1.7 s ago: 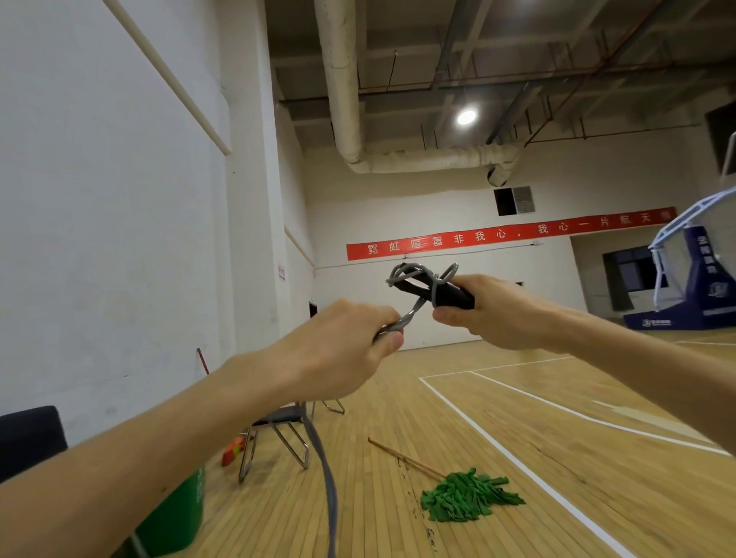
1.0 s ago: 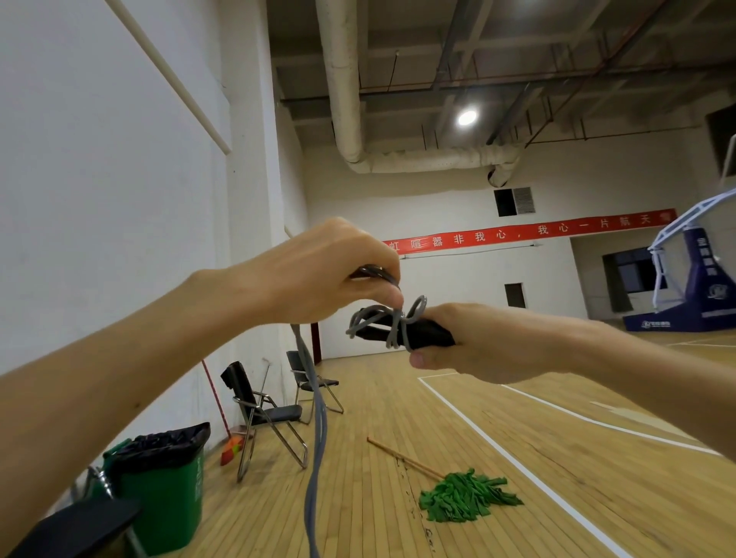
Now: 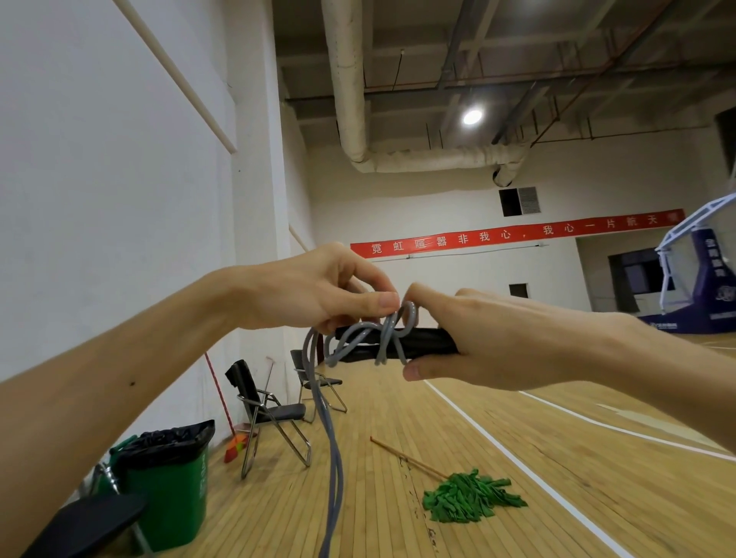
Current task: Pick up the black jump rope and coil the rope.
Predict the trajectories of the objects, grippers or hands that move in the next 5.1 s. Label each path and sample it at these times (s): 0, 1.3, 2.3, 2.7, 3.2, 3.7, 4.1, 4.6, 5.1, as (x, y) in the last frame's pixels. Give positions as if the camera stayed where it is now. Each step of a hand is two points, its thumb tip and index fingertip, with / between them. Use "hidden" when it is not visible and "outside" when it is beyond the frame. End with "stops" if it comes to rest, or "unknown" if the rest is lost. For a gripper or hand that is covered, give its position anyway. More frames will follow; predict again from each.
gray jump rope with black handles: (389, 339) (403, 254) (402, 325) (383, 344) (370, 288) (382, 255) (411, 275) (414, 325) (398, 358)
left hand: (401, 297)/(405, 320) (399, 282)/(400, 335) (400, 282)/(388, 280) (391, 283)/(386, 292) (361, 290)/(368, 302) (401, 276)/(409, 317) (416, 318)/(404, 361) (400, 342)/(380, 363) (402, 336)/(391, 333)
right hand: (395, 368)/(399, 324) (403, 287)/(418, 257) (409, 344)/(416, 333) (385, 369)/(398, 358) (377, 336)/(371, 304) (389, 300)/(395, 282) (420, 307)/(419, 287) (426, 352)/(433, 341) (416, 386)/(418, 369)

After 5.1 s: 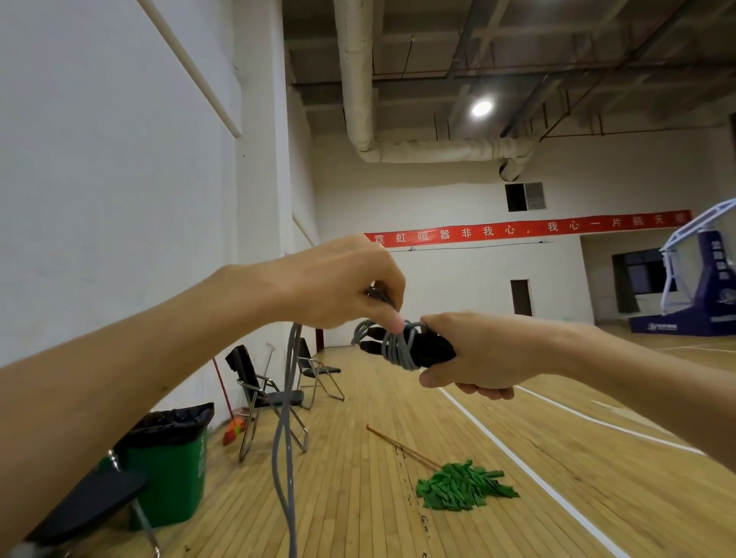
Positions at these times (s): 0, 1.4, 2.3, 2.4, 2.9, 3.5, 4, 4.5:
gray jump rope with black handles: (403, 345) (403, 239) (415, 348) (387, 359) (367, 384) (341, 397) (324, 304) (400, 270)
left hand: (409, 323)/(397, 320) (401, 286)/(415, 307) (414, 341)/(410, 330) (413, 347)/(412, 327) (397, 359)/(387, 357) (371, 367)/(353, 370) (363, 261)/(355, 315) (383, 311)/(397, 341)
right hand: (420, 374)/(422, 357) (395, 292)/(403, 285) (405, 375)/(420, 370) (399, 388)/(410, 376) (406, 415)/(413, 408) (370, 413)/(389, 402) (355, 361)/(369, 363) (406, 306)/(410, 316)

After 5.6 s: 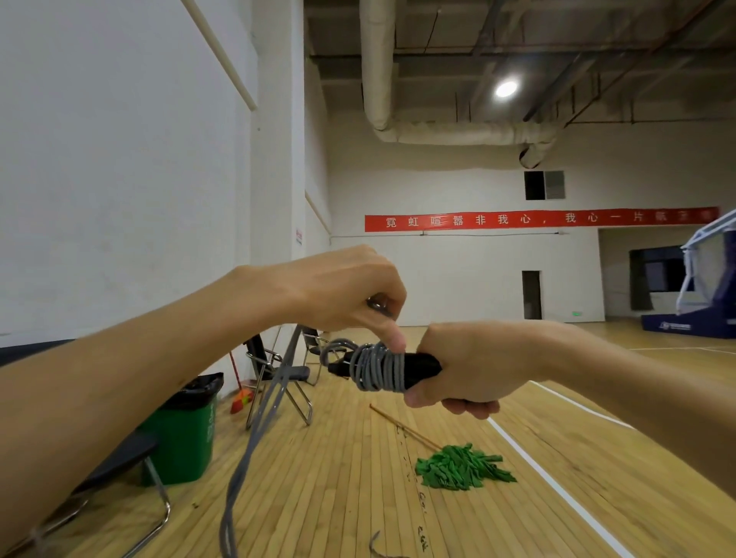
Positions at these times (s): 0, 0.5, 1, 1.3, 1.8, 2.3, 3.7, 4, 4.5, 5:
gray jump rope with black handles: (379, 367) (360, 394) (353, 240) (370, 229) (398, 246) (404, 296) (331, 259) (364, 236) (411, 252) (409, 324)
left hand: (412, 348)/(383, 327) (397, 360)/(353, 359) (371, 281)/(356, 294) (383, 259)/(378, 289) (414, 310)/(396, 342) (394, 315)/(391, 292) (388, 269)/(393, 290) (386, 279)/(399, 303) (399, 323)/(396, 341) (406, 308)/(395, 306)
right hand: (404, 394)/(439, 401) (401, 420)/(430, 421) (381, 311)/(376, 308) (385, 294)/(381, 281) (415, 286)/(419, 286) (417, 323)/(425, 323) (376, 316)/(371, 313) (386, 291)/(396, 281) (429, 289)/(439, 286) (429, 346)/(440, 343)

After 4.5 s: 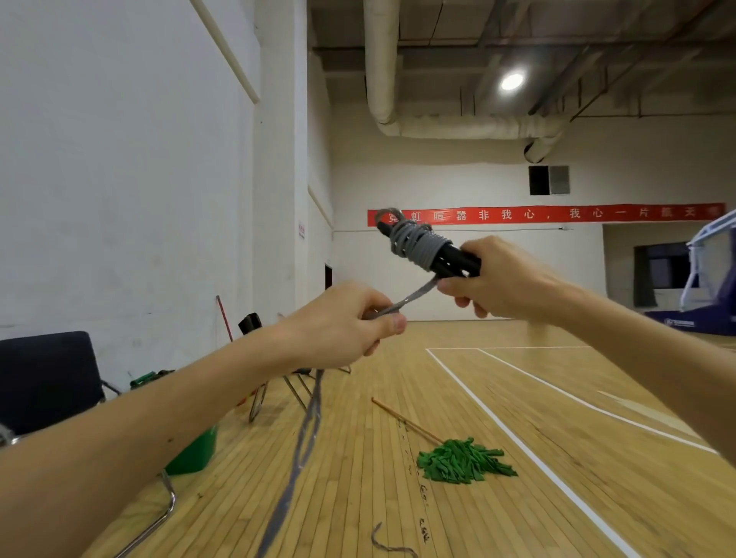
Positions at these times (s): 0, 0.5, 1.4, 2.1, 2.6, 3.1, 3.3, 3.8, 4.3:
gray jump rope with black handles: (420, 245) (417, 317) (376, 388) (392, 264) (387, 298) (421, 350) (397, 374) (379, 408) (373, 320)
left hand: (408, 317)/(404, 335) (415, 302)/(404, 300) (417, 328)/(402, 338) (408, 303)/(395, 354) (417, 345)/(402, 380) (415, 361)/(411, 365) (428, 361)/(427, 351) (427, 367)/(417, 354) (389, 330)/(385, 339)
right hand: (438, 282)/(448, 280) (437, 340)/(447, 337) (424, 409)/(424, 400) (416, 310)/(423, 313) (408, 329)/(421, 334) (428, 376)/(442, 374) (426, 399)/(440, 399) (429, 438)/(435, 434) (425, 385)/(413, 374)

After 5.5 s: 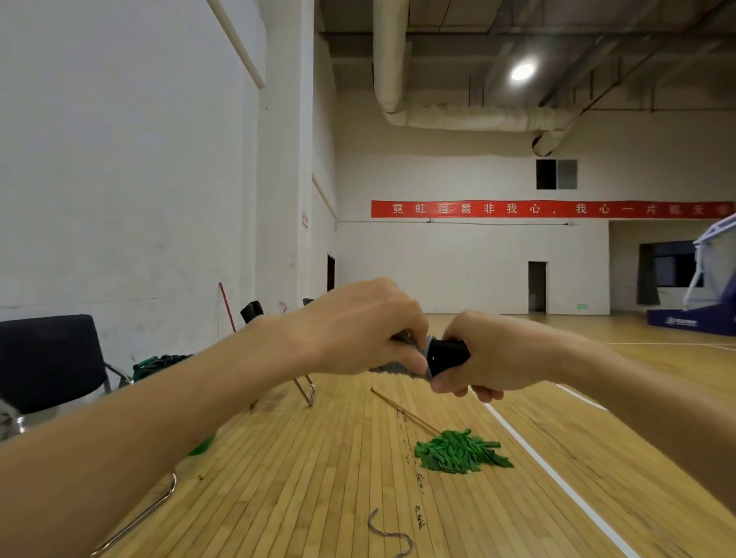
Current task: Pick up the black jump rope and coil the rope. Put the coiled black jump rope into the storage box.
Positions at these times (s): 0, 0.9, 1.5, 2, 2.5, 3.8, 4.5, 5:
gray jump rope with black handles: (416, 357) (376, 326) (358, 362) (275, 554) outside outside stops
left hand: (433, 358)/(422, 348) (393, 339)/(400, 343) (364, 365)/(368, 377) (285, 544)/outside outside outside outside (379, 555)/(379, 557)
right hand: (428, 383)/(447, 380) (412, 362)/(401, 365) (372, 383)/(379, 366) outside/(293, 549) outside outside outside outside

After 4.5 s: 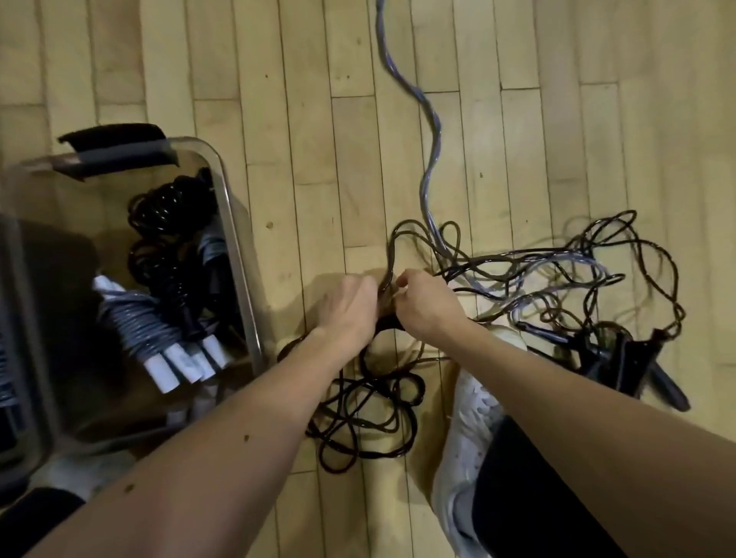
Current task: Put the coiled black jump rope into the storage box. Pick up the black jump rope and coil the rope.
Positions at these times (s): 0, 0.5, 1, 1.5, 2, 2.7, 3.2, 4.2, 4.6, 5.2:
dark brown-black jump rope: (389, 293) (387, 189) hidden hidden hidden hidden hidden hidden hidden hidden
left hand: (367, 299)/(366, 297) (433, 50)/(434, 72) unknown
right hand: (402, 294)/(399, 287) (369, 305)/(354, 262) unknown

